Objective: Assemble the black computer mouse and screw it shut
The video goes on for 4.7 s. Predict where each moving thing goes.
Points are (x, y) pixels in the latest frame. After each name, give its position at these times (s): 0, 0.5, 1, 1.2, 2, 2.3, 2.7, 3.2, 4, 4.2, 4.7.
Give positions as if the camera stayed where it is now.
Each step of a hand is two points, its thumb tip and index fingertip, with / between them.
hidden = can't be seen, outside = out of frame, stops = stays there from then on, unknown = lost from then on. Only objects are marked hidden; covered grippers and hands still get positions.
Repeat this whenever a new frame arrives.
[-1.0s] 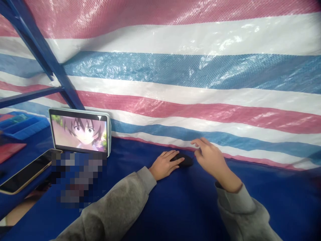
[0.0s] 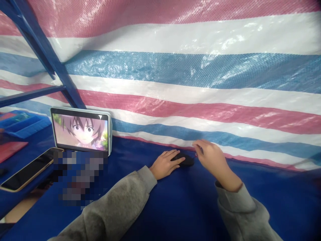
right hand: (198, 146)/(193, 148) (198, 146)/(192, 144) (199, 148)/(192, 143) (200, 148)/(192, 143) (199, 147)/(193, 142) (200, 148)/(193, 142) (198, 148)/(192, 142) (198, 148)/(192, 142) (201, 146)/(196, 142) (199, 147)/(193, 143) (197, 146)/(192, 144)

